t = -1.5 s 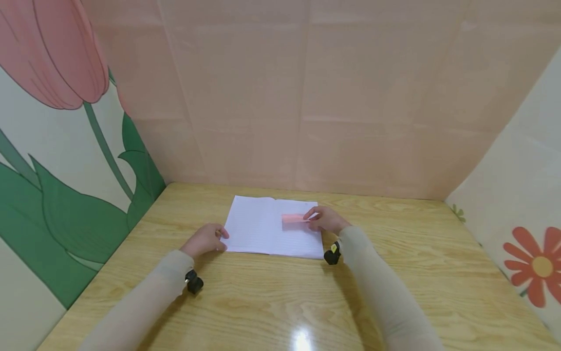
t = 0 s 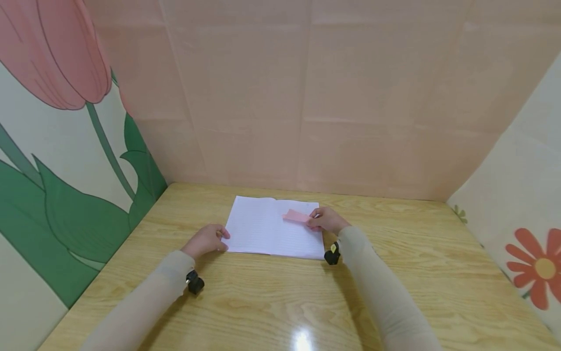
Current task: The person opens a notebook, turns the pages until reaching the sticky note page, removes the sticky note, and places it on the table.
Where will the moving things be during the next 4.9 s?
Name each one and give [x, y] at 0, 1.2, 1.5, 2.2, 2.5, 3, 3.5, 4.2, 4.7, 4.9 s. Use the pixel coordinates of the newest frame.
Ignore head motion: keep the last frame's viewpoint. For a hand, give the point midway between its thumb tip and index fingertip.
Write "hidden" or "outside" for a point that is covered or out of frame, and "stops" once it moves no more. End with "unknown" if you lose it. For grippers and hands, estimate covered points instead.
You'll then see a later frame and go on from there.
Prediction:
pink sticky note: [297, 217] [298, 218] [308, 201] [348, 206] [345, 215] [340, 222] stops
right hand: [318, 224] [319, 225] [330, 210] [370, 214] [367, 222] [362, 227] stops

